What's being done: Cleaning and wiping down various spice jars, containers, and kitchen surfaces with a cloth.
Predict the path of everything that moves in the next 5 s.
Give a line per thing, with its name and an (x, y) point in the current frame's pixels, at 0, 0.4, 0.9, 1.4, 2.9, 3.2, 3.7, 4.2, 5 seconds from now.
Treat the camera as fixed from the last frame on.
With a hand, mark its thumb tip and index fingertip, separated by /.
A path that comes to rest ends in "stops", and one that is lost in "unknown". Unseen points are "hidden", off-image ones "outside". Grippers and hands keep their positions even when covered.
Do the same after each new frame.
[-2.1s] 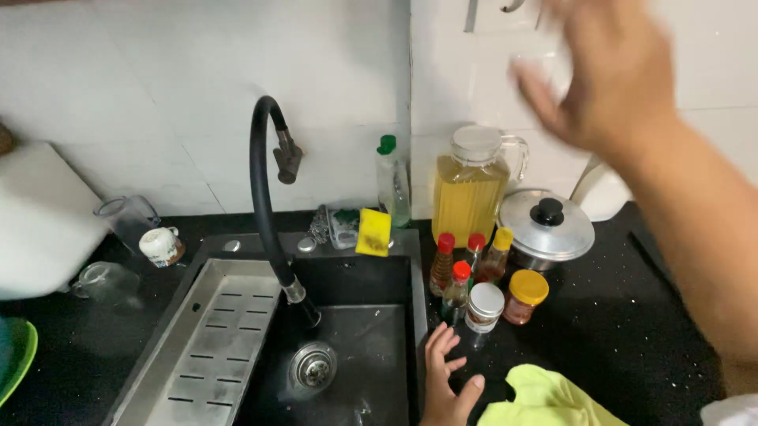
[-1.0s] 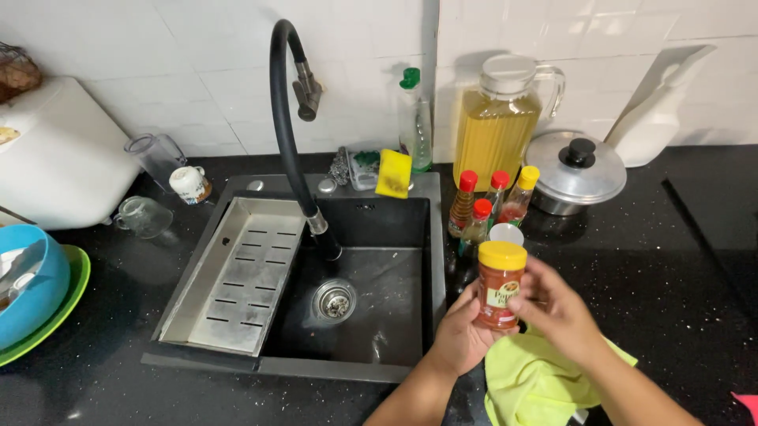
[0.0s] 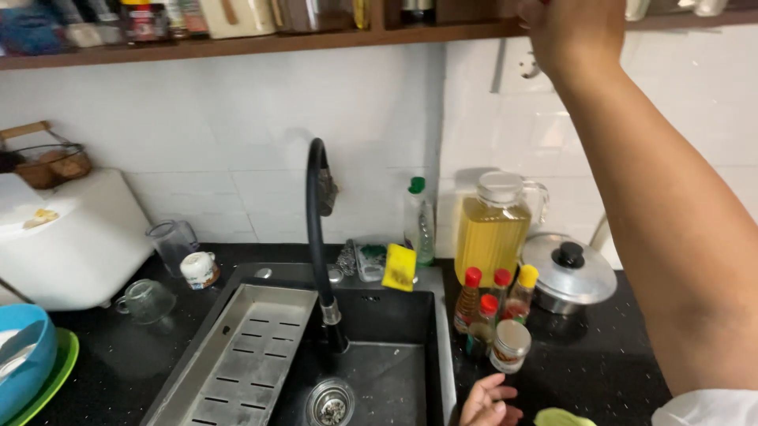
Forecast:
silver-lidded jar with white label: (509, 347) (509, 347) (509, 347) (509, 347) (509, 366) (500, 362) (492, 365) (505, 344) outside
left hand: (500, 397)/(499, 377) (498, 396)/(493, 373) (498, 394)/(497, 376) (498, 400)/(501, 380) (498, 390)/(488, 361) (511, 400)/(477, 365) (496, 402)/(470, 356) (515, 397)/(473, 350) (394, 383)/(392, 371)
right hand: (541, 2)/(543, 14) (531, 6)/(532, 17) (455, 51)/(485, 13) (444, 78)/(470, 71) (533, 376)/(519, 332) (501, 377)/(519, 334) (503, 388)/(492, 347) (496, 370)/(499, 335) (465, 11)/outside

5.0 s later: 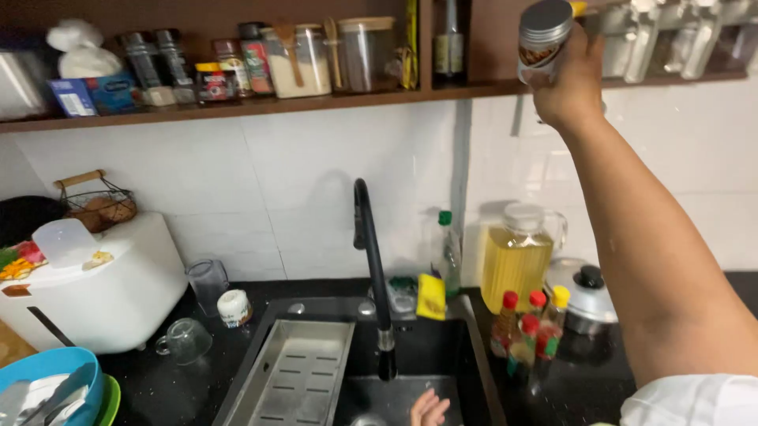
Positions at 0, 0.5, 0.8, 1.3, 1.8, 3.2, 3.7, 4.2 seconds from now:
silver-lidded jar with white label: (544, 41) (532, 62) hidden hidden hidden hidden hidden hidden
red-capped bottle with teal label: (522, 348) (522, 348) (522, 348) (522, 348) (504, 366) hidden hidden hidden
left hand: (449, 411)/(446, 399) (453, 417)/(453, 413) (466, 422)/(455, 407) (468, 415)/(459, 394) (454, 398)/(450, 377) (476, 418)/(453, 393) (468, 420)/(454, 393) (467, 422)/(456, 393)
right hand: (530, 80)/(566, 26) (535, 74)/(549, 46) (521, 93)/(525, 96) (506, 297)/(515, 287) (516, 343)/(500, 326) unknown

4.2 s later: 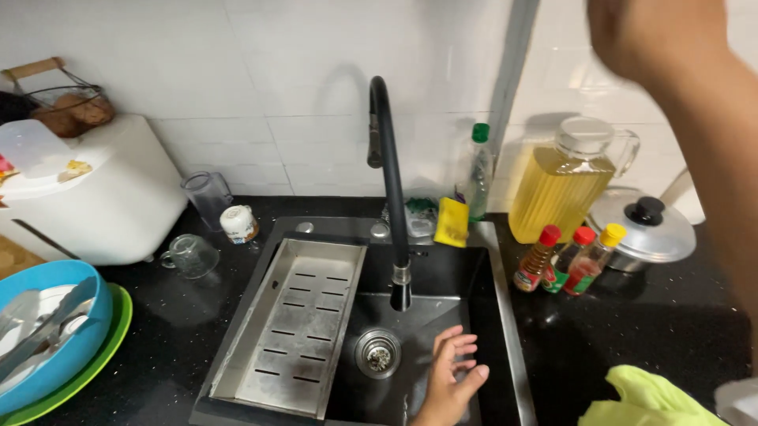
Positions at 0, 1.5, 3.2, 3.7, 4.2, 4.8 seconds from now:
yellow-capped sauce bottle: (592, 260) (461, 319) hidden hidden hidden hidden
red-capped bottle with green and red label: (566, 260) (566, 260) (566, 260) (566, 260) (566, 292) (468, 311)
left hand: (485, 370)/(474, 338) (431, 337)/(465, 343) unknown
right hand: (595, 37)/(603, 37) (465, 371)/(459, 340) unknown

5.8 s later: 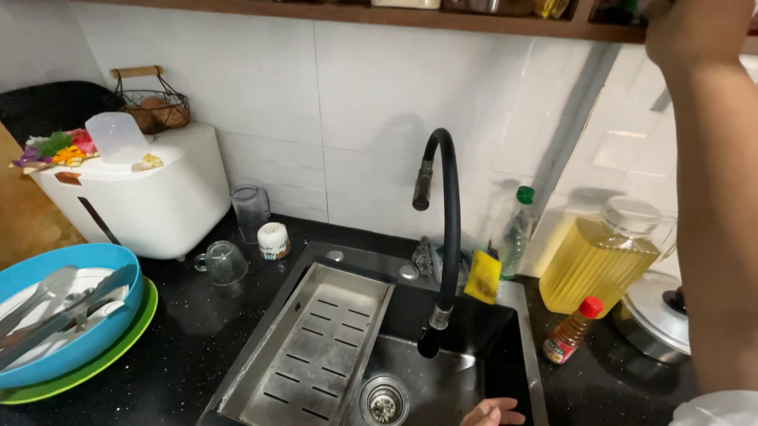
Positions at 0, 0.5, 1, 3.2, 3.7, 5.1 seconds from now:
left hand: (497, 402)/(510, 403) (495, 404)/(511, 406) (497, 409)/(514, 404) (491, 409)/(502, 396) outside/(523, 420) outside

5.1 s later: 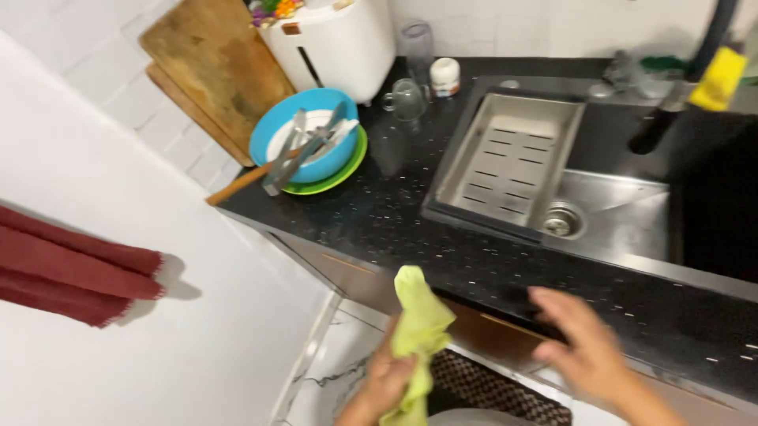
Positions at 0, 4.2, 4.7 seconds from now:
lime-green cloth: (415, 343) hidden (400, 310)
black-capped pepper grinder: hidden (295, 241) (285, 263)
left hand: (414, 358)/(419, 323) (260, 238)/(288, 240) (264, 264)/(301, 263)
right hand: (540, 348)/(540, 293) (288, 246)/(297, 219) (375, 323)/(395, 290)

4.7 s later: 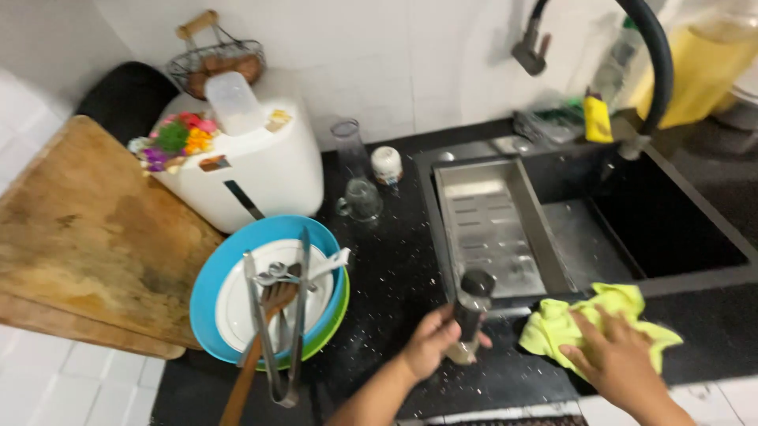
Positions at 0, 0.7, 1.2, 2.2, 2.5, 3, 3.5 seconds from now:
lime-green cloth: (592, 328) (619, 289) (552, 233) (498, 262) (487, 262) (509, 259) (486, 263)
black-capped pepper grinder: (470, 316) (553, 336) (513, 280) (483, 229) (467, 231) (488, 227) (498, 272)
left hand: (456, 325)/(478, 310) (543, 310)/(568, 286) (499, 275)/(518, 242) (469, 250)/(474, 238) (459, 249)/(468, 221) (471, 245)/(491, 225) (506, 294)/(488, 251)
right hand: (565, 350)/(573, 308) (567, 322)/(579, 304) (559, 259)/(570, 229) (489, 275)/(484, 264) (488, 271)/(490, 250) (515, 262)/(518, 237) (509, 254)/(495, 243)

